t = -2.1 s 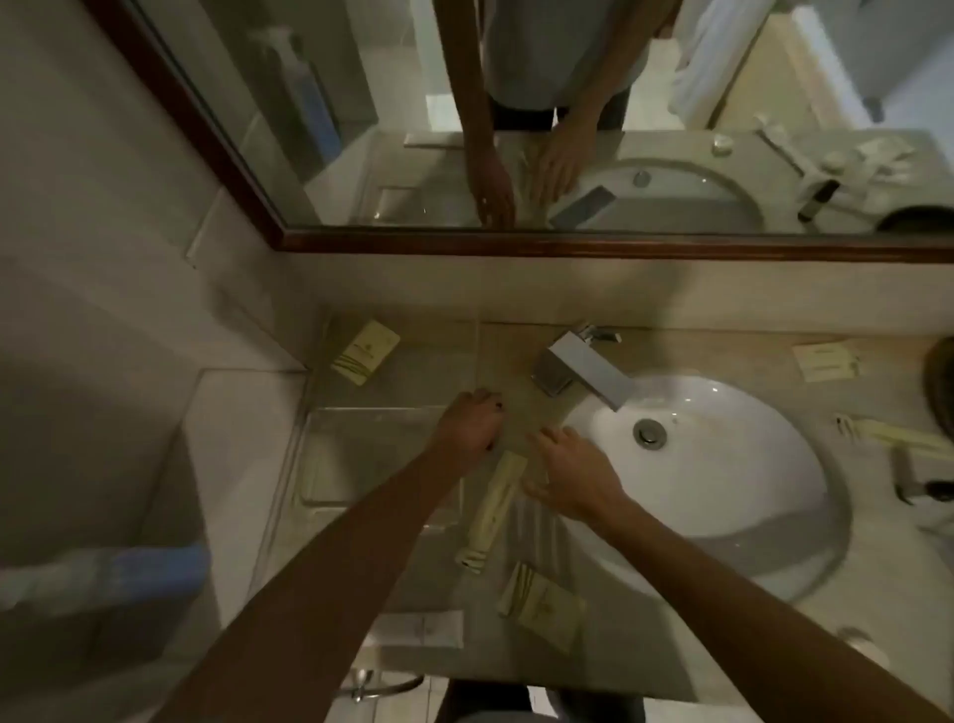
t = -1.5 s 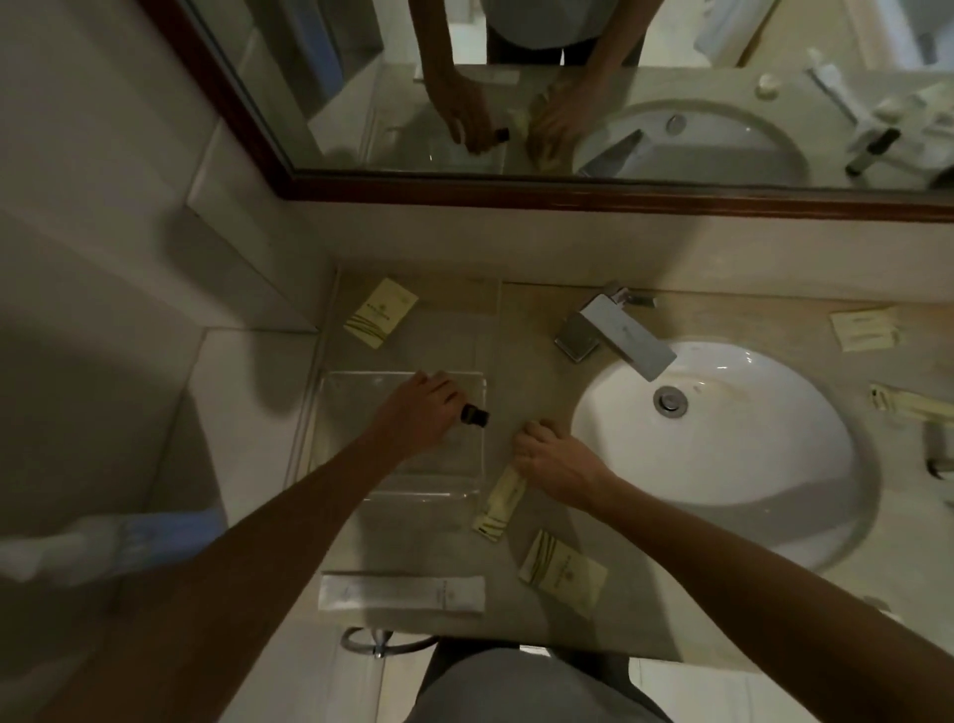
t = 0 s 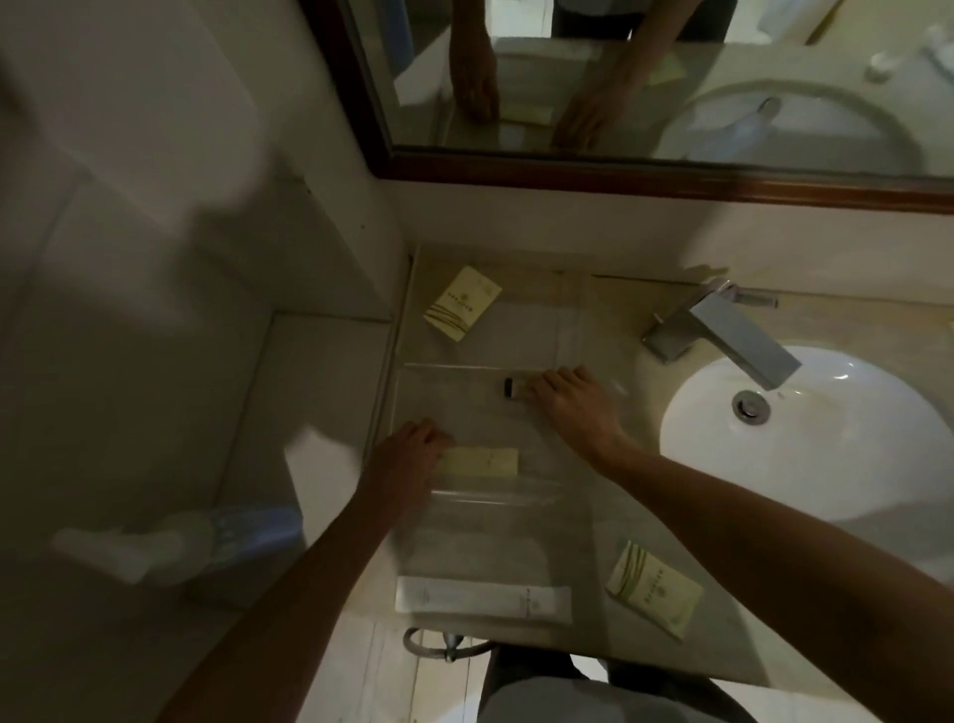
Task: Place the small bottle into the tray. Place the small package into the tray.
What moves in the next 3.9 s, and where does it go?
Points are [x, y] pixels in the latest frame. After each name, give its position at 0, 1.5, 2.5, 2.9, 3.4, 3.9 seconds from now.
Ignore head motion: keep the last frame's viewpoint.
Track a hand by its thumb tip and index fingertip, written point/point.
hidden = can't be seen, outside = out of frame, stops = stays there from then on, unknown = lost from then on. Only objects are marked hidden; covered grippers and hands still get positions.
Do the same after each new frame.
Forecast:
long yellow packet: hidden outside outside outside [549, 432] [473, 436]
small round white soap: outside outside outside [940, 574] [636, 464] [542, 452]
left hand: [422, 474]/[446, 447] outside outside [908, 463]/[910, 432] [526, 417]/[523, 404] [446, 441]/[456, 421]
right hand: [555, 405]/[546, 391] outside outside [951, 601]/[943, 562] [647, 481]/[627, 454] [552, 466]/[523, 440]

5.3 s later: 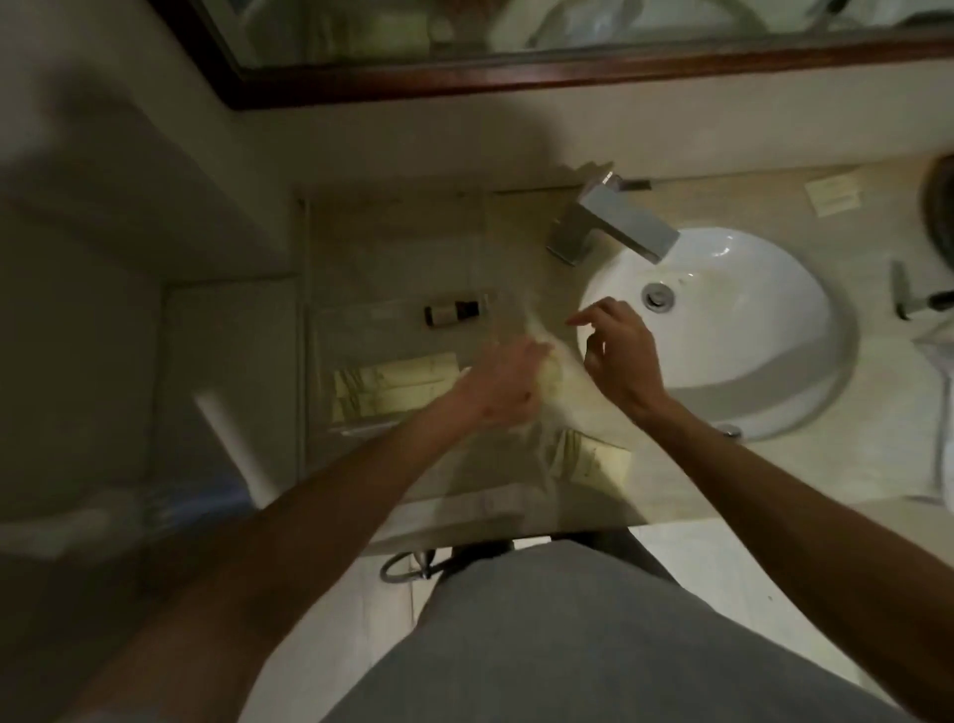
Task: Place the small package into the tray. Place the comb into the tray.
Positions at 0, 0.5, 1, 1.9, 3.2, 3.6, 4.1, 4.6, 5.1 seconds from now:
yellow striped sachet: [543, 376] [596, 458] [474, 380] [426, 376] hidden hidden [383, 384] stops
yellow striped sachet: [590, 462] [614, 471] [478, 388] [425, 382] hidden hidden [383, 389] stops
razor in clear wrapper: outside outside hidden hidden outside [938, 367] [806, 355] [473, 363] [391, 332]
small round white soap: outside outside hidden hidden outside outside [904, 377] [549, 383] [467, 343]
left hand: [536, 393]/[544, 343] [609, 486]/[624, 426] [478, 419]/[477, 358] [432, 413]/[425, 355] [940, 373]/[945, 338] [889, 377]/[896, 352] [777, 366]/[774, 334] [450, 387]/[445, 342] [367, 367]/[364, 321]
right hand: [602, 345]/[574, 326] [633, 373]/[610, 363] [611, 397]/[594, 387] [580, 393]/[564, 366] outside outside [886, 390]/[905, 365] [546, 403]/[549, 373] [465, 359]/[461, 330]

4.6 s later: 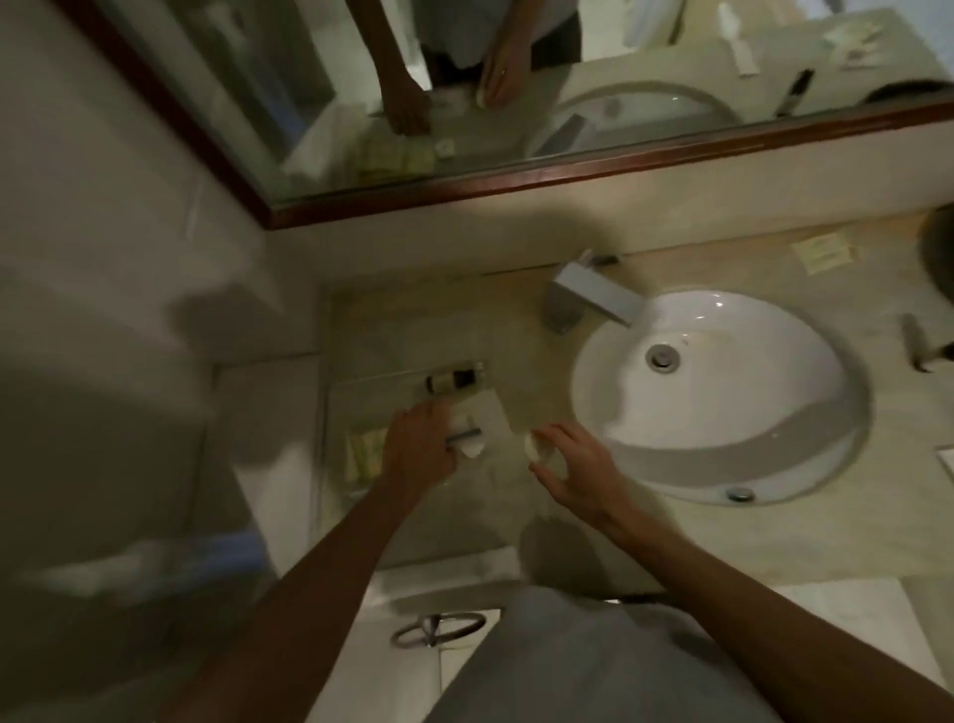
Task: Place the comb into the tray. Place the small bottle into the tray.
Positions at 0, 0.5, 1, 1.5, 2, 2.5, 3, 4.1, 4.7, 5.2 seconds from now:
razor in clear wrapper: [467, 428] [394, 401] [380, 410] [369, 407] stops
small round white soap: [535, 446] [463, 410] [461, 419] [471, 419] stops
small bottle with black cap: [939, 356] [939, 356] [939, 356] [939, 356] [939, 356] [927, 357] [932, 378] outside outside [528, 417]
small clear packet of cotton swabs: outside outside outside outside outside outside outside [927, 371] [861, 373] [476, 399]
left hand: [447, 450]/[444, 408] [377, 433]/[375, 392] [369, 421]/[371, 407] [423, 416]/[415, 391] [873, 393]/[896, 355] [942, 373]/[937, 349] [924, 387]/[941, 369] [896, 383]/[925, 345] [813, 372]/[834, 341] [447, 439]/[446, 391]
right hand: [534, 466]/[536, 436] [462, 424]/[458, 397] [460, 426]/[455, 408] [489, 414]/[486, 396] outside outside outside outside outside [527, 424]/[545, 413]

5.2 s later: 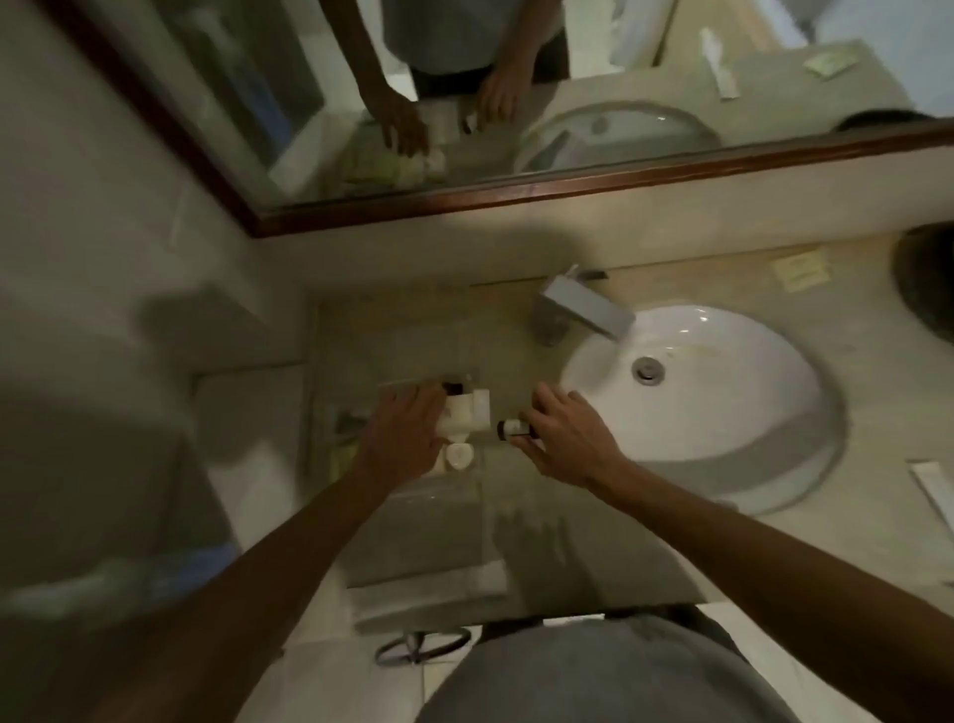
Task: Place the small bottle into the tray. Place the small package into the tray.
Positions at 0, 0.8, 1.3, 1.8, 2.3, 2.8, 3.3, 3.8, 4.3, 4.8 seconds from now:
small bottle with black cap: [516, 429] [432, 412] [449, 410] stops
small clear packet of cotton swabs: [464, 411] [383, 412] stops
yellow striped sachet: [801, 270] [801, 270] [801, 270] [801, 270] [801, 270] [890, 369] [905, 378] [911, 392] [900, 390] [926, 376]
yellow striped sachet: outside outside outside outside outside [947, 412] outside [930, 436] [910, 399] [927, 388]
left hand: [434, 451]/[434, 403] [363, 434]/[370, 413] [459, 440]/[455, 400] [830, 459]/[832, 423] [894, 360]/[879, 313] [892, 404]/[892, 370] [890, 388]/[906, 366] [899, 398]/[912, 353] [887, 412]/[891, 360] [908, 368]/[912, 336]
right hand: [515, 437]/[533, 426] [445, 413]/[441, 401] [522, 411]/[519, 398] outside outside outside/[938, 436] outside outside [939, 397]/[947, 377] outside

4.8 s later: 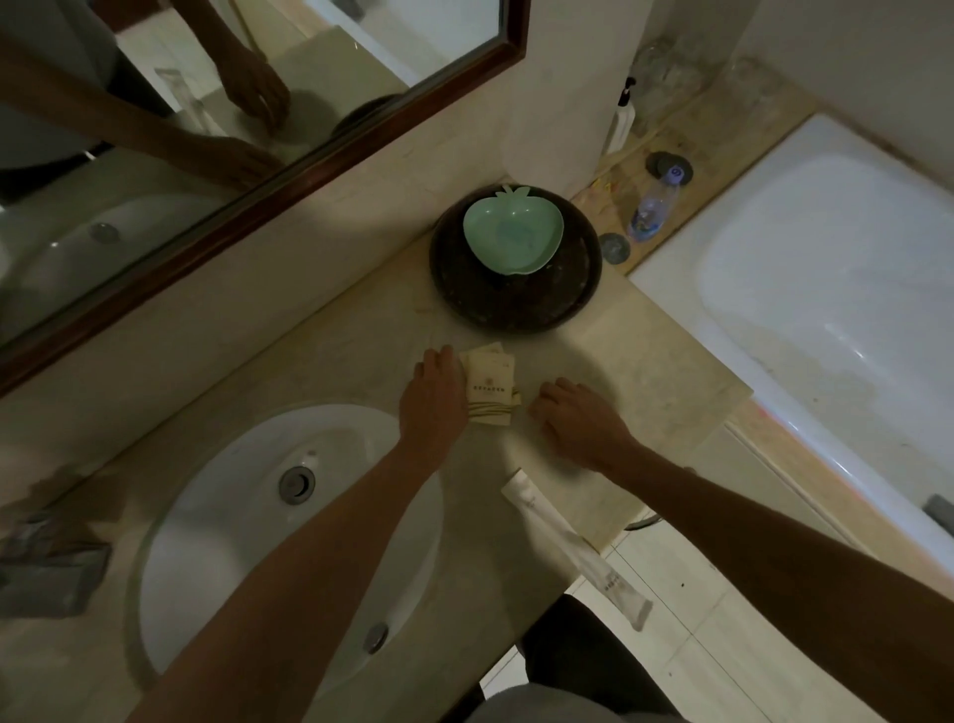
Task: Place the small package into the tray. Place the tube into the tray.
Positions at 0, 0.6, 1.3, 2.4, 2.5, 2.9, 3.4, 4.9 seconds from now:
yellow striped sachet: [486, 379] [512, 377] [299, 552] outside outside [284, 662] [282, 672] hidden
yellow striped sachet: [490, 391] [510, 383] [298, 560] outside stops
long white packet: [577, 549] [577, 549] [577, 549] [577, 549] [577, 549] [577, 549] [399, 602] outside
left hand: [459, 388]/[446, 355] [518, 407]/[490, 359] [301, 592]/[279, 535] outside outside outside/[251, 665] outside/[246, 669] outside
right hand: [548, 424]/[537, 411] [597, 435]/[581, 412] [356, 538]/[333, 513] [194, 708]/[176, 688] [224, 702]/[206, 679] [445, 619]/[445, 572] [401, 621]/[406, 617] outside

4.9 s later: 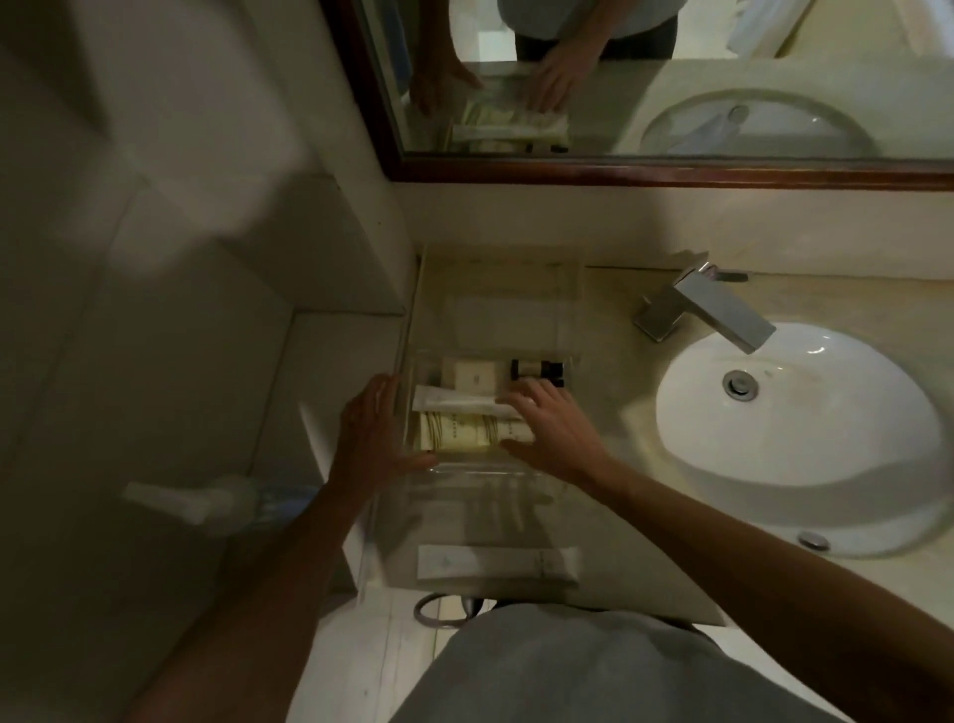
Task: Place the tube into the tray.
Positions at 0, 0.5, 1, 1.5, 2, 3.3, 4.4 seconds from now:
long white packet: [498, 562] [487, 487] [501, 436] [493, 435] [484, 442] [492, 440] [492, 440]
clear plastic tray: [487, 411] [487, 411] [487, 411] [487, 411] [487, 411] [492, 413] [494, 349]
left hand: [440, 458]/[395, 376] [473, 453]/[458, 420] [471, 427]/[455, 380] [483, 440]/[452, 397] [444, 434]/[440, 426] [459, 475]/[432, 390] [451, 408]/[443, 383]
right hand: [502, 444]/[499, 399] [526, 495]/[523, 483] [527, 448]/[532, 393] [514, 435]/[542, 387] [521, 444]/[529, 430] [533, 468]/[565, 400] [539, 410]/[551, 378]

